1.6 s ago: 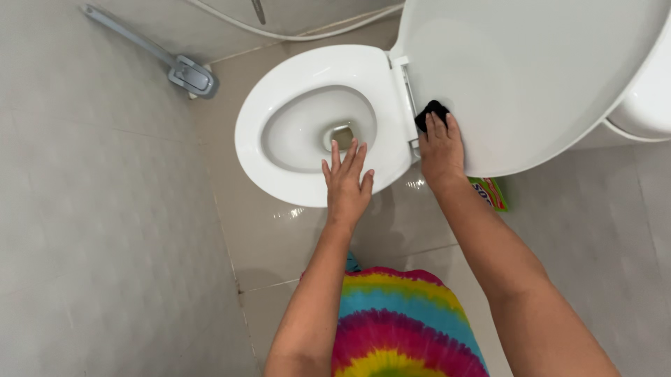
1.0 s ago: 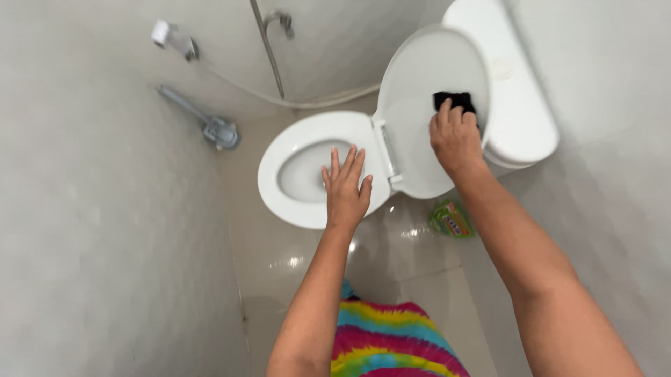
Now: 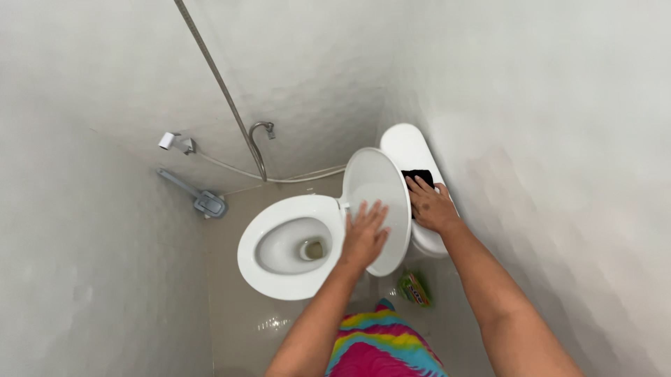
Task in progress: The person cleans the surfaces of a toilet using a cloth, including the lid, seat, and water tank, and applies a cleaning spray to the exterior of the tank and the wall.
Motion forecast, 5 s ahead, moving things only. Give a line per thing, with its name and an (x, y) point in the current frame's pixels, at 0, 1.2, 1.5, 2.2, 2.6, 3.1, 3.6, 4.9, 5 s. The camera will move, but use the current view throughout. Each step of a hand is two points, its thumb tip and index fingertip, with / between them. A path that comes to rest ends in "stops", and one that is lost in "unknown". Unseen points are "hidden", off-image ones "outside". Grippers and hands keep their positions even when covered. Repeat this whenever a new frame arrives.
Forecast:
black cloth: (418, 185) (433, 183) (431, 211) (410, 166) (410, 137) (433, 183) (433, 217) (420, 162) (429, 178)
white oval toilet lid: (376, 207) (374, 188) (376, 186) (381, 206) (381, 200) (374, 210) (373, 207) (372, 211) (371, 213)
left hand: (389, 229)/(388, 206) (398, 231)/(401, 203) (393, 242)/(394, 213) (403, 220)/(403, 193) (410, 213)/(411, 187) (399, 215)/(396, 182) (395, 212)/(391, 180) (393, 203)/(393, 182) (390, 202)/(390, 180)
right hand: (411, 204)/(403, 186) (427, 194)/(433, 170) (421, 229)/(419, 202) (405, 183)/(396, 164) (399, 149)/(399, 126) (426, 186)/(434, 163) (421, 239)/(420, 210) (410, 168)/(420, 146) (421, 183)/(432, 160)

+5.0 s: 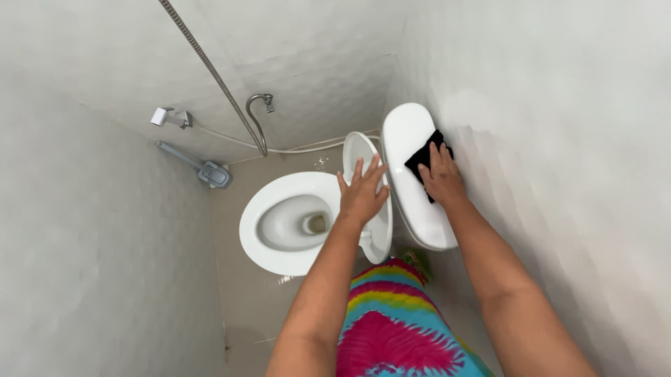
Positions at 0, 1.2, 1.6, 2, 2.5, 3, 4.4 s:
black cloth: (429, 161) (399, 137) (408, 124) (425, 172) (431, 204) (418, 182) (446, 203)
white oval toilet lid: (368, 197) (375, 198) (374, 194) (377, 201) (374, 182) (381, 209) (380, 191)
left hand: (386, 187)/(387, 165) (391, 191)/(388, 166) (394, 190)/(395, 166) (399, 215)/(399, 179) (389, 231)/(400, 199) (402, 213)/(411, 188) (403, 239)/(412, 210)
right hand: (420, 167)/(433, 143) (388, 164)/(387, 133) (399, 131)/(404, 110) (418, 178)/(428, 153) (420, 222)/(419, 193) (410, 204)/(406, 179) (437, 217)/(444, 189)

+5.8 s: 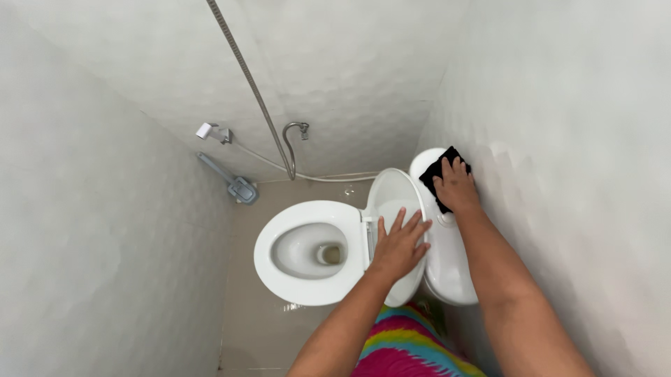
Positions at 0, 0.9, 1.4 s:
black cloth: (445, 175) (426, 236) (404, 162)
white oval toilet lid: (398, 236) (374, 232) (366, 235)
left hand: (428, 246)/(430, 222) (390, 234)/(390, 210) (384, 249)/(383, 228)
right hand: (436, 178)/(447, 158) (422, 258)/(412, 232) (401, 182)/(397, 161)

